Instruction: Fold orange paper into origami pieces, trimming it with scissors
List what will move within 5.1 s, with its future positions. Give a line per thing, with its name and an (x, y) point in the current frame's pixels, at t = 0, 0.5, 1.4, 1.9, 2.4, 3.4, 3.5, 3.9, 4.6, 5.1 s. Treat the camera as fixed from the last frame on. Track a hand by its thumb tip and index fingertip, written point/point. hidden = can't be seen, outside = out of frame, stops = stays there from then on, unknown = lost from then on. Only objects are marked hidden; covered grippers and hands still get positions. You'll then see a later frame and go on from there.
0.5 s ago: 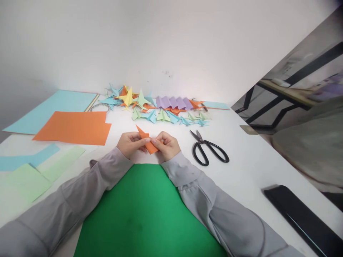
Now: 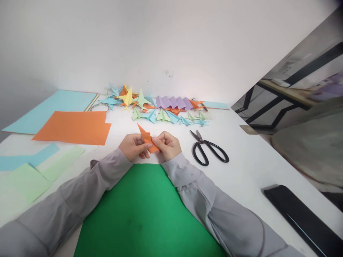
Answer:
folded orange origami piece: (149, 141) (149, 141) (149, 140) (149, 140) (150, 140) (157, 147) (157, 147) (157, 146) (154, 148) (160, 142)
left hand: (157, 145)/(150, 146) (157, 151)/(153, 143) (157, 148)/(152, 145) (157, 149)/(152, 145) (154, 137)/(149, 146) (157, 149)/(147, 155) (157, 148)/(146, 155) (155, 146)/(143, 157) (150, 146)/(147, 148) (149, 144)/(146, 147)
right hand: (152, 137)/(158, 143) (151, 137)/(157, 142) (151, 137)/(156, 141) (151, 137)/(157, 143) (152, 136)/(158, 143) (158, 132)/(161, 141) (158, 132)/(161, 141) (157, 132)/(161, 141) (153, 135)/(160, 143) (161, 130)/(166, 140)

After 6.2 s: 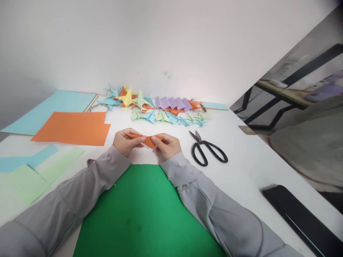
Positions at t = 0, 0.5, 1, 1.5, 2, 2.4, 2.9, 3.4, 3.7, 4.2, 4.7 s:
folded orange origami piece: (148, 140) (151, 140) (156, 140) (156, 141) (156, 143) (155, 145) (154, 147) (154, 141) (153, 148) (155, 160) (145, 159)
left hand: (147, 138)/(140, 136) (149, 140)/(145, 137) (149, 137)/(148, 138) (150, 141)/(149, 139) (151, 140)/(147, 142) (150, 141)/(149, 134) (150, 143)/(148, 136) (150, 140)/(147, 131) (149, 144)/(147, 134) (152, 153)/(152, 141) (150, 145)/(149, 136)
right hand: (150, 137)/(151, 139) (151, 138)/(153, 140) (149, 139)/(152, 142) (148, 141)/(150, 143) (144, 145)/(148, 147) (145, 144)/(149, 152) (143, 147)/(146, 154) (148, 141)/(148, 150) (161, 134)/(149, 149) (148, 148)/(145, 159) (144, 148)/(152, 160)

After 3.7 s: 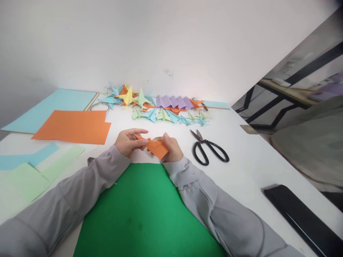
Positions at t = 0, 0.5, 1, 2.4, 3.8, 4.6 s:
folded orange origami piece: (154, 146) (156, 159) (146, 158) (149, 162) (152, 162) (152, 152)
left hand: (150, 142)/(148, 133) (153, 152)/(153, 140) (151, 143)/(150, 135) (154, 140)/(149, 141) (153, 139)/(149, 144) (154, 144)/(150, 142)
right hand: (162, 133)/(150, 148) (149, 147)/(145, 157) (144, 147)/(153, 159) (141, 152)/(156, 162) (142, 154)/(158, 161) (152, 137)/(157, 154)

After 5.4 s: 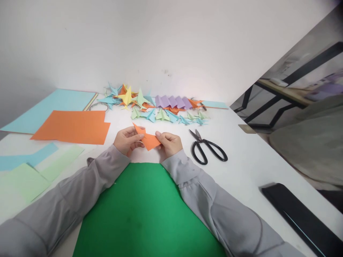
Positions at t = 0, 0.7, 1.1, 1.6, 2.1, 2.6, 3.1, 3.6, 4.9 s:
folded orange origami piece: (148, 139) (154, 136) (153, 134) (153, 137) (155, 138) stops
left hand: (147, 134)/(144, 128) (151, 142)/(145, 134) (150, 142)/(145, 138) (150, 144)/(146, 140) (150, 145)/(146, 140) (151, 142)/(148, 138) (152, 141)/(148, 137) (151, 142)/(148, 139) (148, 141)/(148, 136)
right hand: (155, 132)/(157, 144) (154, 135)/(156, 131) (152, 137)/(158, 119) (149, 141)/(159, 120) (148, 141)/(152, 138) (149, 139)/(152, 141) (150, 139)/(153, 138) (149, 141)/(150, 138) (149, 140)/(150, 136)

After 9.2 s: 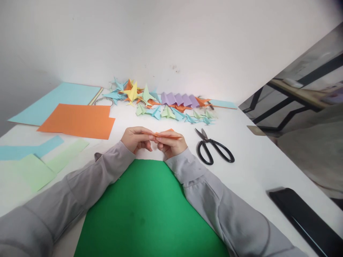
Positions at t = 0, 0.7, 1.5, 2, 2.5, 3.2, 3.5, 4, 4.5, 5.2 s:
folded orange origami piece: (162, 136) (162, 136) (162, 135) (162, 135) (162, 134) (162, 135) (159, 132) (158, 132) (160, 136) (159, 150)
left hand: (156, 137)/(154, 134) (152, 136)/(155, 133) (151, 135)/(154, 132) (150, 132)/(152, 126) (158, 133)/(156, 138) (156, 135)/(155, 138) (155, 132)/(152, 136) (154, 132)/(150, 137) (157, 135)/(152, 138) (160, 141)/(150, 146)
right hand: (156, 139)/(157, 134) (158, 137)/(159, 133) (158, 138)/(159, 133) (158, 137)/(159, 132) (155, 138)/(156, 134) (155, 138)/(157, 132) (172, 130)/(165, 117) (158, 133)/(164, 123) (154, 138)/(159, 127) (151, 145)/(153, 142)

